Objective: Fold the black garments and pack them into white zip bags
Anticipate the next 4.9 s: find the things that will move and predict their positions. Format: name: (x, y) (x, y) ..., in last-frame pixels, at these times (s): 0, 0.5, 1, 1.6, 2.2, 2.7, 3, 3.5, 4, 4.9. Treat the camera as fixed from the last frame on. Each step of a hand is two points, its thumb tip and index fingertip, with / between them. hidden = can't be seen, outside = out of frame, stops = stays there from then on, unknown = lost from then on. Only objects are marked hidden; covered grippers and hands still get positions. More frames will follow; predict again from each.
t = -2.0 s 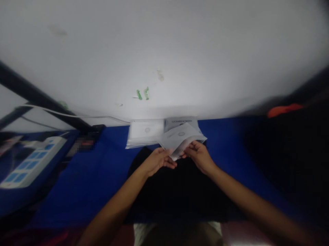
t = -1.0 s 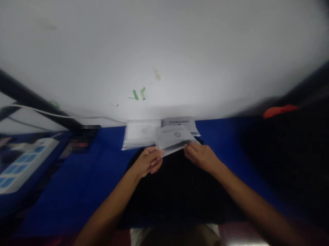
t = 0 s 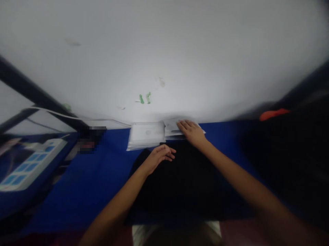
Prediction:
black garment: (175, 187) (175, 187) (173, 183) (175, 186) (175, 179) (180, 164) (181, 163) (182, 179) (171, 183) (182, 185)
left hand: (170, 149)/(172, 153) (176, 181)/(172, 180) (145, 210)/(149, 207) (139, 206)/(144, 205) (145, 162)/(145, 157) (164, 148)/(164, 142) (161, 147)/(163, 145) (156, 182)/(161, 180) (133, 169)/(131, 164) (175, 177)/(169, 170)
right hand: (183, 131)/(177, 124) (178, 141)/(176, 128) (205, 211)/(210, 205) (224, 208)/(217, 205) (211, 161)/(209, 155) (202, 149)/(201, 142) (206, 147)/(201, 144) (217, 181)/(211, 180) (204, 169)/(204, 172) (170, 167)/(178, 169)

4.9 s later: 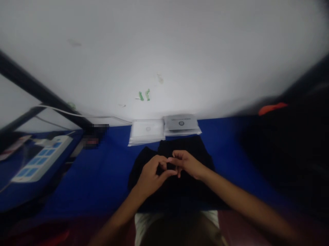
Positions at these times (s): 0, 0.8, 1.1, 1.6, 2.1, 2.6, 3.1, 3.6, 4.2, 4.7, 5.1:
black garment: (177, 175) (191, 171) (192, 165) (179, 152) (179, 153) (180, 152) (178, 148) (179, 150) (180, 153) stops
white zip bag: (148, 129) (148, 129) (148, 129) (148, 129) (147, 130) (147, 129) (153, 139) (155, 150) (158, 151) (161, 149) (162, 148)
left hand: (173, 170)/(167, 163) (182, 161)/(174, 166) (189, 164)/(183, 161) (174, 141)/(172, 141) (139, 140)/(143, 137) (139, 135)/(142, 133) (157, 146)/(155, 145) (168, 149)/(162, 155) (171, 155)/(167, 160) (173, 173)/(170, 171) (174, 177)/(170, 169)
right hand: (168, 160)/(175, 163) (215, 160)/(219, 165) (199, 159)/(196, 146) (188, 161)/(179, 153) (185, 157)/(181, 149) (185, 157)/(179, 149) (185, 156)/(181, 147) (181, 152)/(179, 146) (180, 160)/(175, 150) (179, 149)/(177, 144) (182, 162)/(175, 144)

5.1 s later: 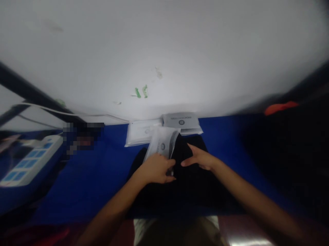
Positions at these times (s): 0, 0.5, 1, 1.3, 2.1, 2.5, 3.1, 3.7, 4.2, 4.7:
white zip bag: (161, 149) (164, 149) (166, 151) (168, 151) (173, 154) (175, 153) (180, 157) (181, 149) (171, 141) (178, 132)
left hand: (174, 180)/(170, 172) (177, 180)/(173, 175) (182, 176)/(178, 172) (186, 176)/(181, 173) (164, 144)/(159, 138) (169, 142)/(170, 141) (173, 146)/(174, 142) (173, 146)/(173, 142) (157, 135)/(162, 134) (180, 153)/(178, 161)
right hand: (183, 165)/(175, 145) (183, 155)/(180, 141) (181, 154)/(179, 138) (179, 156)/(180, 136) (178, 156)/(177, 143) (179, 167)/(174, 146) (182, 151)/(178, 147) (184, 150)/(181, 143) (184, 161)/(188, 162) (179, 155)/(179, 157)

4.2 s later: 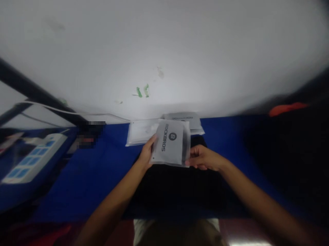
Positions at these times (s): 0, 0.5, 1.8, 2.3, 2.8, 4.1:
white zip bag: (172, 142) (179, 133) (176, 131) (182, 124) (183, 121) (183, 121)
black garment: (174, 183) (174, 183) (174, 183) (174, 183) (174, 183) (177, 170)
left hand: (158, 135)/(163, 135) (181, 154)/(179, 162) (164, 140)/(168, 143) (175, 148)/(174, 155) (154, 210)/(153, 203) (153, 152)/(151, 150)
right hand: (185, 162)/(189, 164) (180, 156)/(180, 158) (184, 136)/(173, 126) (175, 136)/(176, 120) (190, 171)/(191, 163) (206, 153)/(204, 150)

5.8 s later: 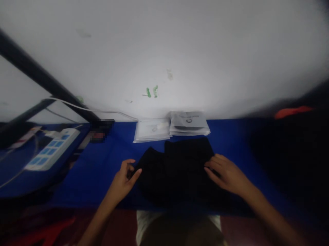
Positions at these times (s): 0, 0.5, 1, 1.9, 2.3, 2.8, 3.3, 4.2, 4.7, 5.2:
black garment: (175, 178) (186, 183) (199, 174) (180, 152) (182, 152) (181, 150) (182, 151) (186, 155) (190, 154) (191, 153)
white zip bag: (153, 128) (153, 128) (153, 128) (153, 128) (153, 128) (148, 135) (153, 149) (169, 141) (171, 142) (174, 147)
left hand: (139, 169)/(134, 162) (180, 171)/(180, 163) (187, 167)/(180, 154) (170, 137)/(167, 132) (147, 138)/(150, 136) (150, 144)/(150, 142) (172, 152)/(167, 157) (174, 170)/(171, 170) (179, 172)/(176, 173) (186, 176)/(183, 178)
right hand: (207, 170)/(205, 169) (184, 161)/(177, 156) (219, 165)/(217, 159) (186, 160)/(179, 151) (188, 159)/(182, 145) (189, 159)/(183, 147) (187, 157)/(181, 144) (185, 148)/(182, 143) (186, 154)/(186, 141) (187, 151)/(187, 137)

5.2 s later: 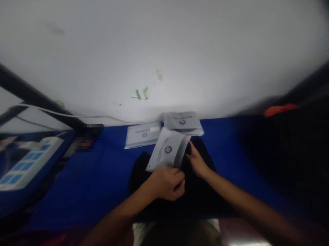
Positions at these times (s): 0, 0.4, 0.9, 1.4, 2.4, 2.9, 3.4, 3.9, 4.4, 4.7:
white zip bag: (168, 151) (170, 154) (170, 154) (176, 153) (179, 143) (180, 143) (181, 144) (181, 149) (181, 150) (186, 153)
left hand: (182, 181)/(179, 183) (187, 179)/(181, 181) (189, 181)/(183, 184) (190, 186)/(183, 189) (173, 160)/(169, 171) (169, 154)/(165, 165) (174, 163)/(168, 173) (174, 169)/(167, 177) (168, 163)/(160, 171) (173, 164)/(165, 172)
right hand: (182, 154)/(181, 140) (176, 160)/(179, 142) (179, 153)/(177, 148) (181, 155)/(179, 152) (187, 151)/(186, 145) (181, 156)/(186, 164) (180, 157)/(178, 155) (178, 163)/(177, 166) (179, 173)/(171, 170) (176, 175)/(170, 174)

